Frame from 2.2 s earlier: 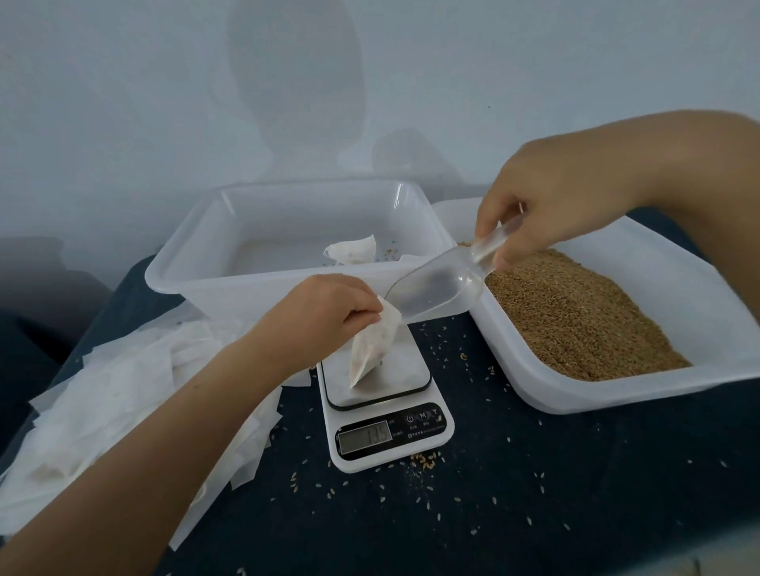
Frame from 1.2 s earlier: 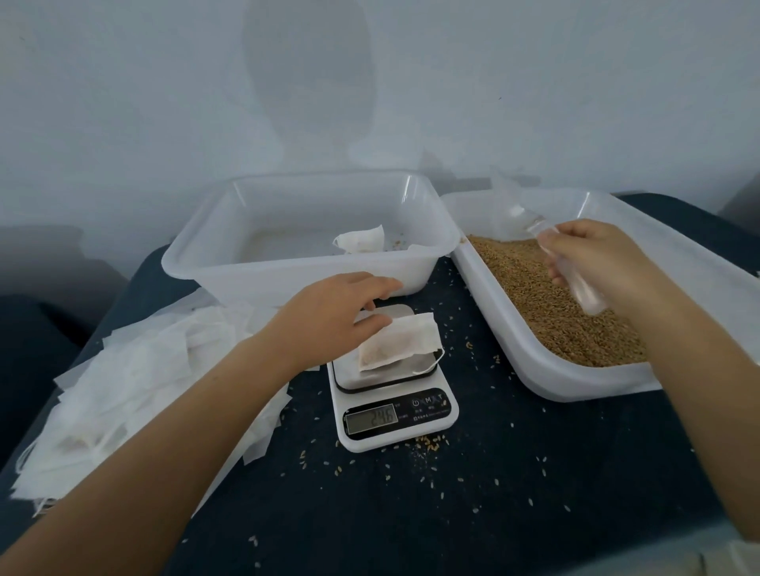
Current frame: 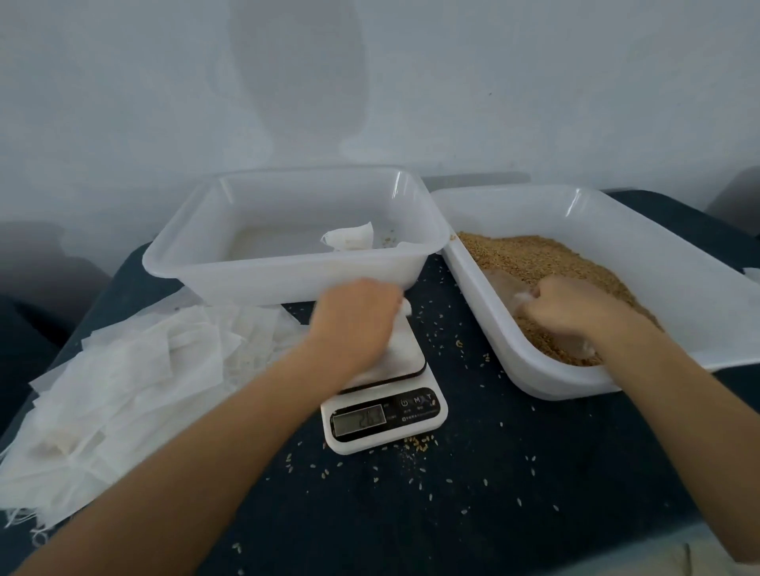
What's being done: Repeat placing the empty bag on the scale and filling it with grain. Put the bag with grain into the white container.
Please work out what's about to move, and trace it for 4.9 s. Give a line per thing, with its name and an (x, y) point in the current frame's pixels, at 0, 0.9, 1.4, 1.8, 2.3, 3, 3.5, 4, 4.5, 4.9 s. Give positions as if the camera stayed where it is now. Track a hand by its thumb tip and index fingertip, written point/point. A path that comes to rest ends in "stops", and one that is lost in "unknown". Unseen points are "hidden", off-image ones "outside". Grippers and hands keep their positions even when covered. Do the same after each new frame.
clear plastic scoop: (518, 297) (506, 260) (497, 280) stops
small white drawstring bag: (401, 314) (305, 254) stops
small white drawstring bag: hidden hidden hidden hidden (205, 402) (167, 322) (274, 338) (343, 343) stops
left hand: (388, 299)/(394, 298) (300, 249)/(312, 247) (253, 303)/(257, 276) (230, 377)/(234, 362) (201, 406)/(206, 395) (136, 299)/(144, 296) (234, 335)/(238, 332) (342, 367)/(345, 331) (355, 361)/(347, 341) (342, 364)/(338, 352)
right hand: (517, 296)/(531, 312) (511, 258)/(526, 279) (508, 310)/(519, 327) (330, 287)/(326, 276) (207, 411)/(218, 395) (187, 332)/(189, 319) (296, 328)/(290, 335) (322, 340)/(332, 348) (331, 335)/(328, 346) (345, 336)/(339, 333)

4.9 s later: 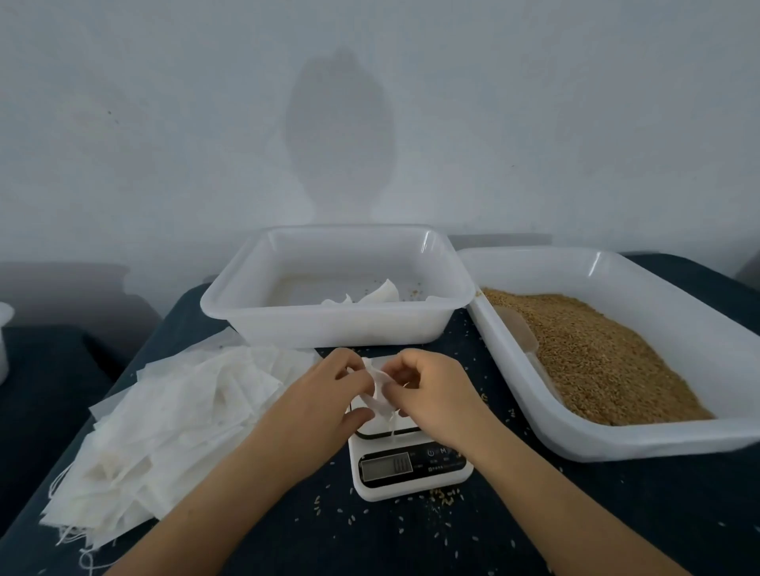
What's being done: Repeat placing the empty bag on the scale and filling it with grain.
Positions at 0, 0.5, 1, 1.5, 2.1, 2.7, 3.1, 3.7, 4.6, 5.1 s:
clear plastic scoop: (520, 335) (520, 335) (520, 335) (520, 335) (519, 333) (528, 338) (513, 328) (525, 310) (525, 292) (518, 269)
small white drawstring bag: (378, 390) (385, 391) (382, 402) (393, 392) (400, 385) (406, 381) (400, 378) (401, 377) (401, 369) (386, 360)
left hand: (374, 407)/(371, 395) (380, 407)/(368, 408) (377, 395)/(377, 394) (381, 385)/(383, 383) (390, 376)/(393, 371) (393, 370)/(397, 367) (388, 369)/(390, 368) (387, 369)/(390, 368) (386, 363)/(390, 361) (372, 349)/(377, 346)
right hand: (378, 381)/(373, 377) (381, 371)/(376, 379) (385, 379)/(370, 372) (516, 292)/(509, 303) (545, 366)/(546, 373) (547, 330)/(550, 316) (509, 321)/(532, 333) (545, 310)/(558, 333) (536, 292)/(549, 312) (537, 283)/(522, 282)

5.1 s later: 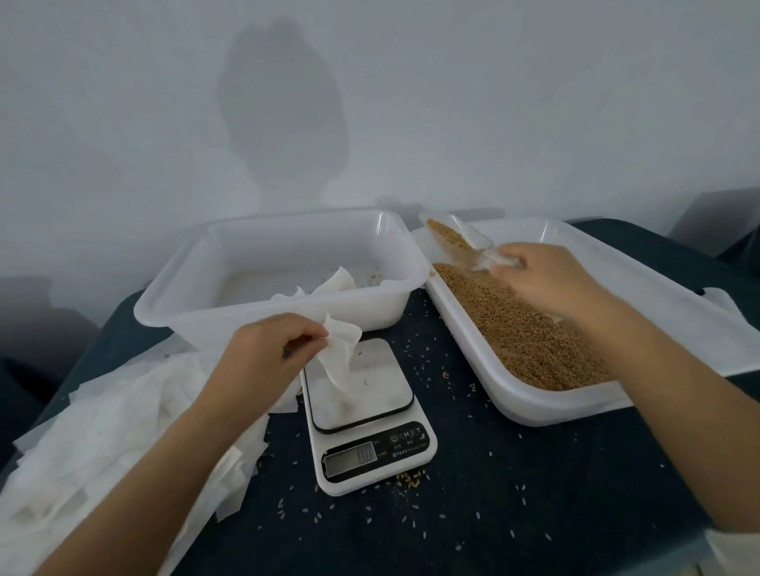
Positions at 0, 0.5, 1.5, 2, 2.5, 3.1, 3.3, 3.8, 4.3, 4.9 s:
clear plastic scoop: (465, 246) (394, 322) (409, 345) (409, 337) (408, 335) (408, 334) (408, 334) (410, 336) (409, 305) (409, 314)
small white drawstring bag: (338, 353) (320, 361) (321, 383) (328, 384) (329, 385) (330, 387) (329, 386) (329, 382) (349, 378) (349, 380)
left hand: (323, 342)/(328, 338) (312, 339)/(324, 343) (340, 351)/(343, 355) (346, 351)/(350, 355) (347, 350)/(351, 354) (347, 351)/(350, 355) (348, 350)/(351, 356) (338, 340)/(340, 344) (357, 341)/(363, 335) (350, 342)/(354, 343)
right hand: (484, 258)/(472, 258) (449, 332)/(420, 308) (450, 336)/(422, 328) (449, 324)/(429, 323) (451, 322)/(429, 315) (450, 321)/(429, 312) (449, 319)/(427, 311) (469, 339)/(442, 327) (461, 329)/(443, 299) (461, 335)/(443, 308)

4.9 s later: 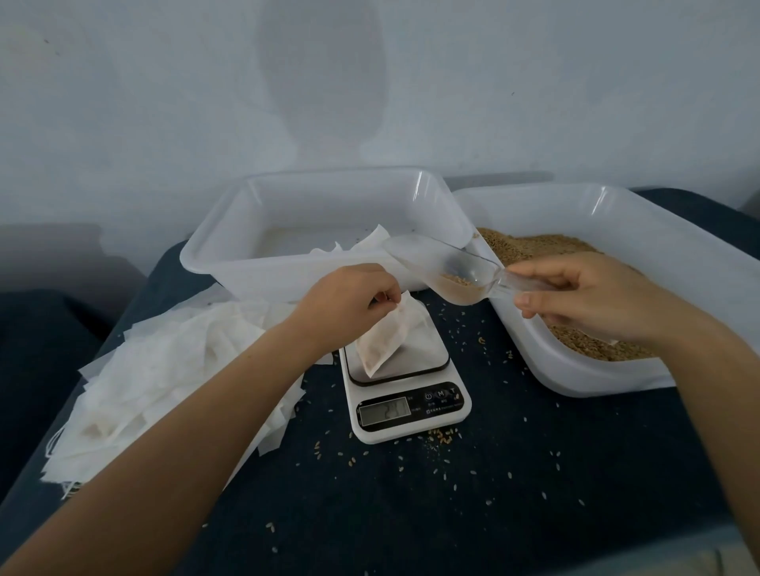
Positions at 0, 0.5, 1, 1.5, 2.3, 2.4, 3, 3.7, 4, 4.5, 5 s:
clear plastic scoop: (457, 271) (466, 270) (475, 269) (492, 277) (452, 295) (450, 287) (447, 273) (485, 210) (544, 252) (518, 273) (518, 275)
small white drawstring bag: (387, 336) (400, 340) (400, 340) (402, 344) (375, 330) (379, 330) (371, 337) (378, 333) (391, 341) stops
left hand: (390, 299)/(393, 300) (385, 301)/(396, 289) (406, 297)/(438, 280) (418, 308)/(420, 312) (364, 288)/(376, 293) (370, 291)/(382, 295) (369, 293)/(377, 302) (381, 286)/(388, 291) (411, 296)/(414, 304) (401, 295)/(411, 261) (327, 378)/(332, 369)
right hand: (510, 297)/(494, 266) (530, 305)/(502, 271) (538, 300)/(508, 272) (544, 306)/(525, 277) (505, 288)/(472, 274) (497, 276)/(475, 268) (491, 252)/(473, 246) (543, 225)/(531, 205) (551, 256)/(568, 275) (525, 304)/(546, 321) (435, 318)/(442, 350)

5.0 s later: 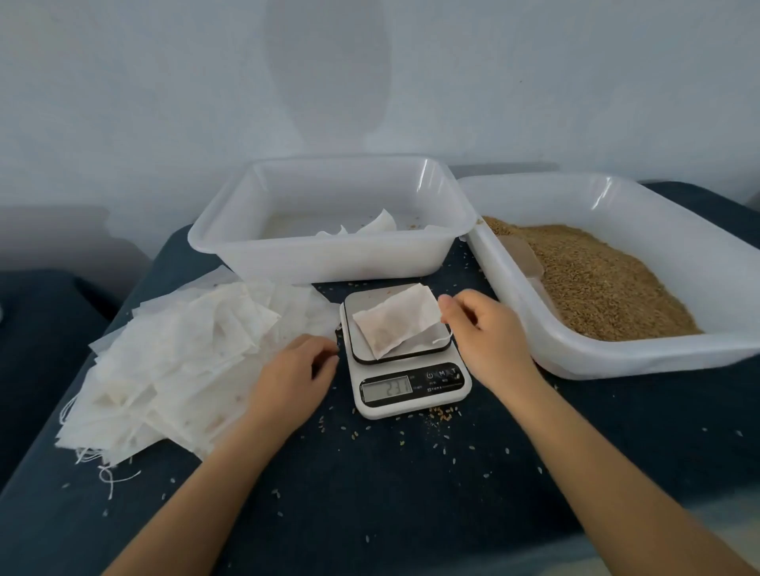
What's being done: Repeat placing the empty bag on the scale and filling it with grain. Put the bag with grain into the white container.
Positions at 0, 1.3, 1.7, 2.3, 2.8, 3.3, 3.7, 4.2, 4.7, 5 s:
small white drawstring bag: (397, 319) (395, 321) (396, 319) (398, 321) (381, 295) (326, 179) (328, 231) hidden hidden hidden
small white drawstring bag: hidden hidden hidden hidden hidden hidden hidden hidden (217, 346) (199, 324)
left hand: (332, 357)/(337, 349) (333, 364)/(343, 359) (327, 348)/(335, 332) (329, 354)/(336, 335) (313, 346)/(316, 329) (313, 340)/(311, 321) (297, 329)/(295, 300) (284, 341)/(255, 304) (199, 329)/(196, 339) (160, 288)/(167, 320)
right hand: (439, 298)/(445, 330) (417, 303)/(421, 311) (414, 295)/(423, 301) (416, 288)/(433, 303) (373, 274)/(382, 271) (323, 157)/(312, 149) (333, 217)/(322, 221) (280, 265)/(273, 268) (223, 343)/(228, 328) (212, 319)/(223, 297)

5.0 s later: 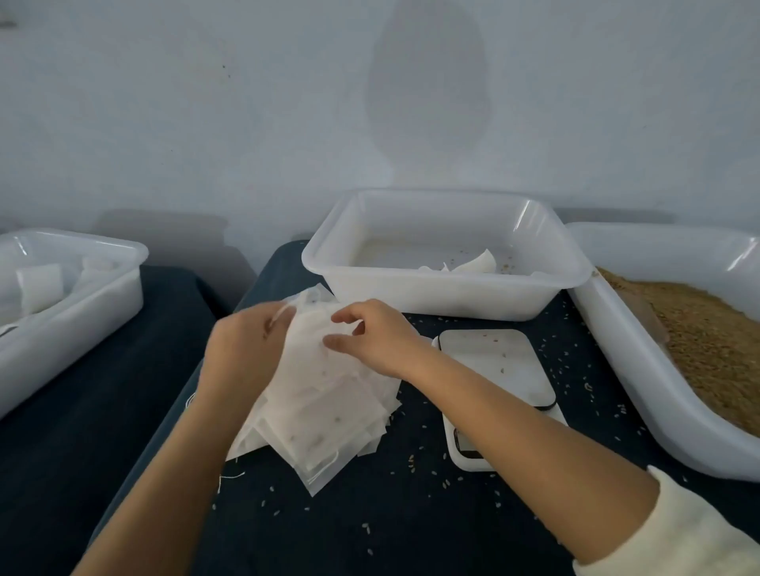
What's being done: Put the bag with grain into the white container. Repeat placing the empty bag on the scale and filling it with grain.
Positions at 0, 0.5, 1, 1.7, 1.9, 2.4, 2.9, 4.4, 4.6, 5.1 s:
clear plastic scoop: (647, 319) (647, 319) (647, 319) (647, 319) (647, 319) (647, 319) (649, 333) (649, 302) (645, 301) (651, 291)
small white drawstring bag: (309, 338) (367, 350) (440, 401) (495, 401) (507, 394) (522, 371) (570, 387) (520, 366) (518, 367) (514, 350)
left hand: (284, 301)/(284, 331) (368, 316)/(378, 324) (471, 376)/(451, 359) (498, 399)/(489, 394) (504, 405)/(496, 395) (530, 364)/(516, 368) (575, 376)/(564, 379) (512, 358)/(520, 360) (509, 358)/(517, 359) (504, 340)/(510, 343)
right hand: (320, 335)/(329, 315) (380, 328)/(380, 330) (458, 389)/(454, 364) (511, 389)/(506, 388) (518, 385)/(508, 382) (633, 296)/(615, 290) (662, 355)/(665, 338) (669, 306)/(681, 312) (669, 309)/(677, 314) (677, 302)/(674, 285)

